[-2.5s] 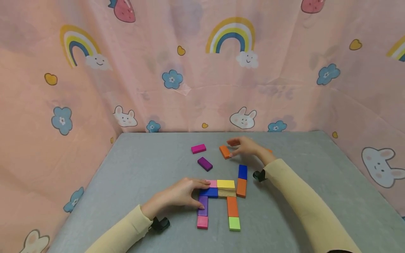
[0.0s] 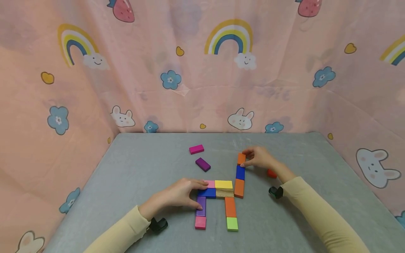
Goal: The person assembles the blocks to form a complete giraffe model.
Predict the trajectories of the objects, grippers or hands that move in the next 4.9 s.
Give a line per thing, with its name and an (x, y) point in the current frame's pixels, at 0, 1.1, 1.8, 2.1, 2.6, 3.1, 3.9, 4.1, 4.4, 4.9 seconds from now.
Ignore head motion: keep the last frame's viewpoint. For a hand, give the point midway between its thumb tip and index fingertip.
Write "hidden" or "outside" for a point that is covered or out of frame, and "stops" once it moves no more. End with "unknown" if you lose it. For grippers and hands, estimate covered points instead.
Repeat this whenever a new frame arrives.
dark purple rectangular block: (203, 164) (203, 164) (203, 164) (203, 164) (203, 164) (203, 164) (202, 164) (203, 164) (205, 160) (222, 150)
right hand: (246, 158) (247, 158) (245, 155) (236, 149) (216, 154) (209, 160) (208, 163) (208, 163) (211, 158) (227, 149)

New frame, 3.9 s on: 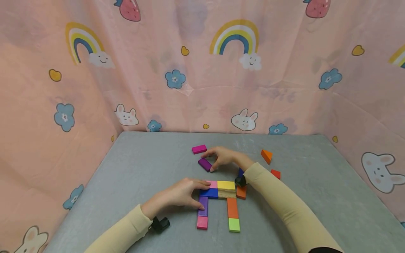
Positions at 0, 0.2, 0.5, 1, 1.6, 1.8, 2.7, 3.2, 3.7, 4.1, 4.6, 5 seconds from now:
dark purple rectangular block: (205, 164) (206, 164) (208, 160) (225, 150) (239, 148) (242, 148) stops
right hand: (211, 163) (211, 163) (214, 159) (230, 150) (244, 147) (248, 147) (250, 148) (250, 147) (250, 147) (249, 147) (250, 146) (258, 149)

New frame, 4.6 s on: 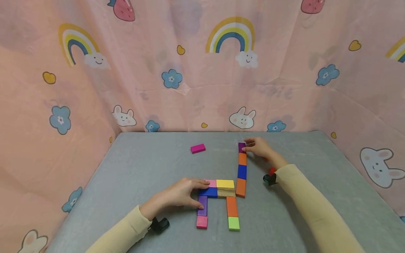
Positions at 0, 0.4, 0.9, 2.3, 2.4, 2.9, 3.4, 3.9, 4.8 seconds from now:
small red square block: (273, 171) (273, 171) (273, 171) (274, 171) (273, 167) (256, 148) (247, 140) (245, 139) (242, 141)
right hand: (248, 144) (257, 147) (277, 163) (279, 169) (278, 166) (262, 148) (252, 139) (250, 138) (249, 140)

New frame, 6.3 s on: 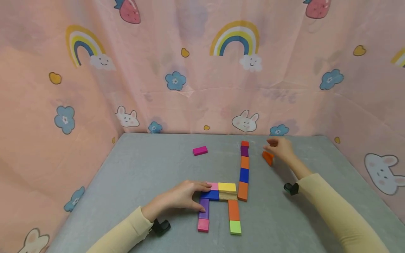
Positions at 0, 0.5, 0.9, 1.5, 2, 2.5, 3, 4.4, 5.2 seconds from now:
orange triangular block: (268, 158) (268, 157) (267, 157) (267, 156) (266, 156) (261, 147) (257, 145) stops
right hand: (270, 144) (276, 155) (274, 157) (274, 157) (275, 155) (269, 146) (265, 143) stops

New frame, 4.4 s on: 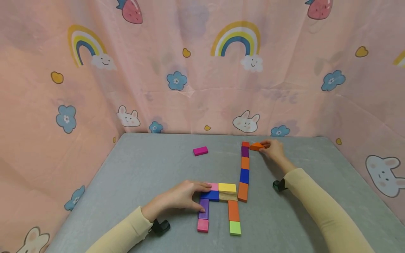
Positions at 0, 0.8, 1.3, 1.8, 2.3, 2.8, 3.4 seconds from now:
right hand: (265, 146) (265, 145) (264, 150) (248, 175) (247, 179) stops

